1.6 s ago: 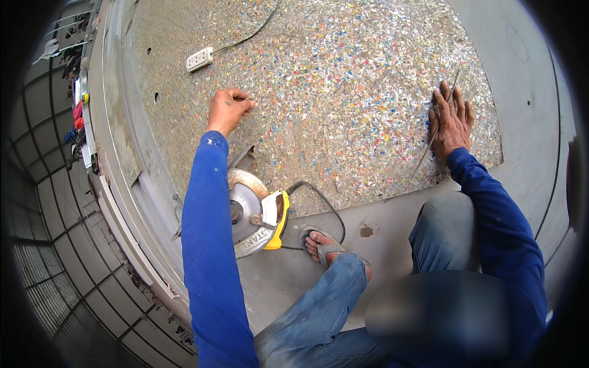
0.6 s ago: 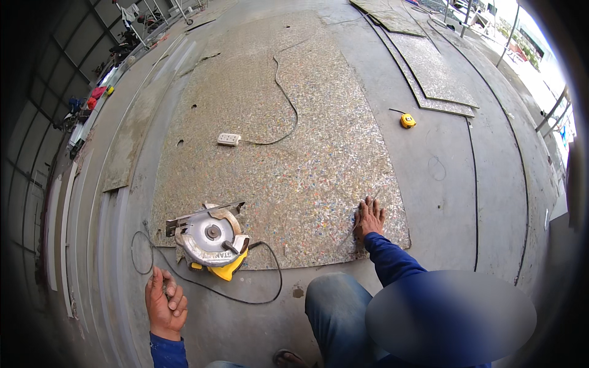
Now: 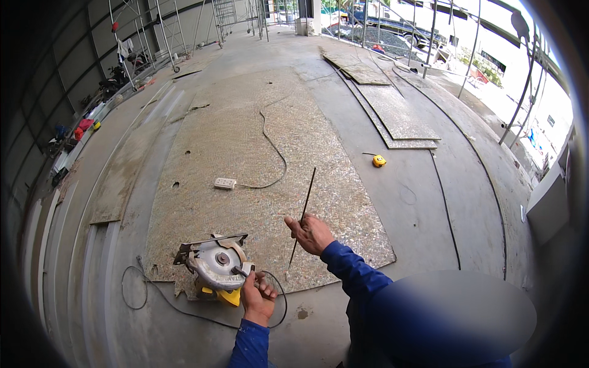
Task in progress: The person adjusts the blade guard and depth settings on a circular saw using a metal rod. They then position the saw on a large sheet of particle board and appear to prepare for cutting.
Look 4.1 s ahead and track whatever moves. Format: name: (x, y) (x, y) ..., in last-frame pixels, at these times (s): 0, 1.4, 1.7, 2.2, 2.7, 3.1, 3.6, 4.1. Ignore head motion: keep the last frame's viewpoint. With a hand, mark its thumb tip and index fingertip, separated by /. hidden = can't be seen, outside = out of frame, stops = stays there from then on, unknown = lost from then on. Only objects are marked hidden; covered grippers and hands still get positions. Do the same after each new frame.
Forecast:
thin metal rod: (303, 216) (229, 286) (233, 270) (260, 257) (259, 264) (263, 263) (263, 259) (251, 260)
left hand: (253, 272)/(257, 276) (228, 273)/(240, 265) (225, 273)/(236, 261) (254, 279)/(245, 265) (248, 280)/(243, 270) (253, 278)/(249, 275) (247, 270)/(245, 271) (245, 270)/(246, 273)
right hand: (289, 221)/(302, 237) (249, 291)/(244, 284) (249, 284)/(246, 280) (251, 269)/(250, 272) (249, 272)/(249, 277) (254, 273)/(253, 279) (250, 268)/(249, 274) (250, 276)/(251, 275)

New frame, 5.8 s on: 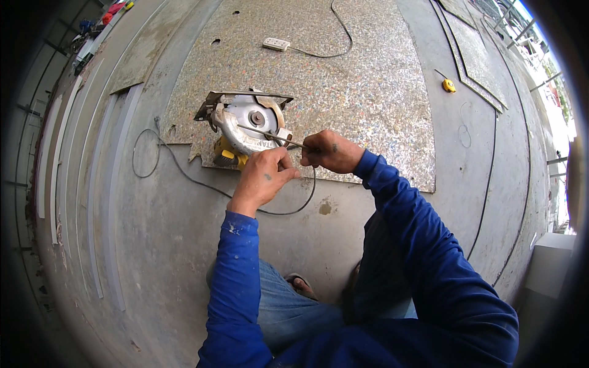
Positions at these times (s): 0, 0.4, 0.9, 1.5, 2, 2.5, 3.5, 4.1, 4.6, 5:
thin metal rod: (285, 141) (285, 140) (283, 143) (295, 115) (322, 124) (310, 149) (301, 148) (298, 147) stops
left hand: (295, 173)/(287, 168) (293, 171)/(288, 166) (293, 168)/(288, 164) (288, 160)/(292, 146) (278, 145)/(275, 131) (275, 141)/(273, 130) (262, 132)/(257, 124) (265, 133)/(261, 127) (260, 137)/(256, 131) (261, 136)/(257, 129)
right hand: (306, 160)/(307, 160) (303, 159)/(304, 158) (303, 157)/(307, 156) (305, 130)/(316, 134) (312, 132)/(314, 134) (311, 142)/(311, 145) (306, 149)/(303, 147) (301, 152)/(299, 150) (297, 146)/(297, 147) (291, 149)/(295, 151)

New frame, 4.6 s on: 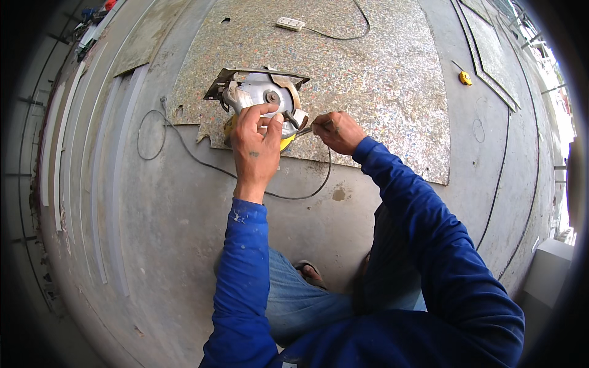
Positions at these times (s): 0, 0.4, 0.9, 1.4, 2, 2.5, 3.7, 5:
thin metal rod: (313, 128) (313, 130) (312, 137) (308, 140) (312, 143) (310, 140) (317, 131) (317, 129)
left hand: (281, 117)/(276, 110) (281, 116)/(277, 109) (281, 113)/(277, 109) (281, 112)/(275, 108) (283, 115)/(275, 114) (290, 115)/(280, 111) (290, 115)/(283, 111) (293, 118)/(287, 115)
right hand: (316, 128)/(316, 129) (309, 131)/(313, 133) (308, 128)/(317, 134) (305, 136)/(315, 141) (305, 138)/(313, 141) (306, 132)/(317, 140) (315, 123)/(325, 130) (315, 122)/(325, 129)

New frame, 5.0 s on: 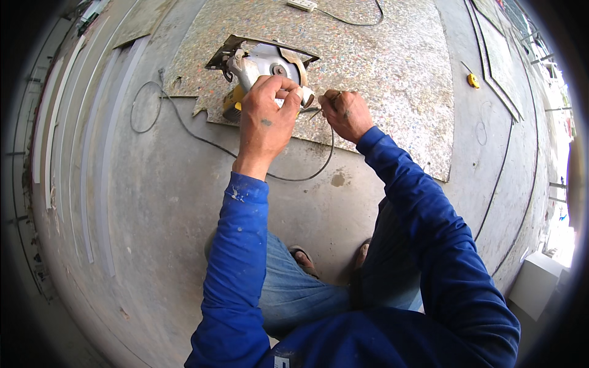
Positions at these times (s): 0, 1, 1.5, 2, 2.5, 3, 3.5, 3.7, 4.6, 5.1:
thin metal rod: (322, 109) (331, 104) (334, 104) (325, 108) (326, 109) (326, 112) (328, 113) (326, 112) hidden hidden
left hand: (301, 91)/(294, 87) (304, 91)/(298, 88) (307, 91)/(299, 88) (304, 90)/(298, 91) (311, 91)/(304, 84) (307, 91)/(300, 91) (308, 91)/(301, 91) (307, 91)/(300, 91) (326, 115)/(320, 110) (325, 116)/(319, 112)
right hand: (320, 100)/(330, 109) (328, 105)/(339, 113) (330, 110)/(340, 118) (323, 113)/(334, 121) (322, 116)/(334, 124) (320, 116)/(329, 122) (322, 116)/(331, 120) (320, 115)/(328, 120) (296, 153)/(292, 139) (309, 130)/(311, 127)

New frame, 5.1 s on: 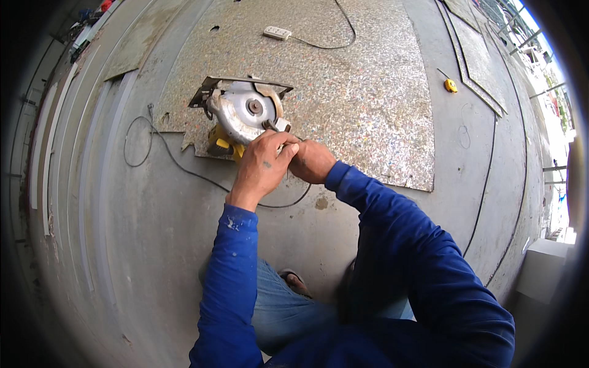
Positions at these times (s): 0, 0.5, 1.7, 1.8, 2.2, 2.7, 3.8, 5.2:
left hand: (298, 147)/(293, 143) (277, 140)/(269, 139) (271, 147)/(268, 144) (270, 147)/(267, 143) (271, 146)/(268, 142) (277, 149)/(272, 143) (277, 150)/(273, 146) (414, 261)/(415, 259)
right hand: (287, 160)/(289, 157) (309, 133)/(313, 133) (273, 160)/(279, 157) (272, 160)/(277, 156) (274, 159)/(279, 156) (275, 160)/(278, 156) (280, 160)/(279, 157) (365, 163)/(359, 152)

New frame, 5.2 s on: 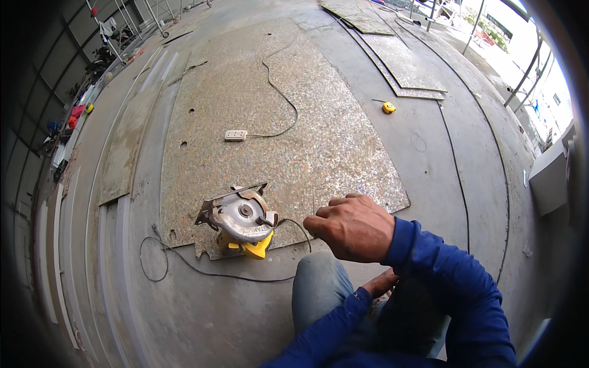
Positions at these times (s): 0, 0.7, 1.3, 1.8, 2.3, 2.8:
left hand: (410, 266)/(413, 264) (369, 251)/(367, 249) (356, 260)/(352, 259) (353, 259)/(351, 259) (362, 253)/(362, 252) (370, 231)/(372, 233)
right hand: (325, 230)/(320, 224) (273, 286)/(275, 284) (288, 276)/(291, 275) (290, 259)/(289, 258) (300, 224)/(294, 225) (278, 96)/(275, 94)

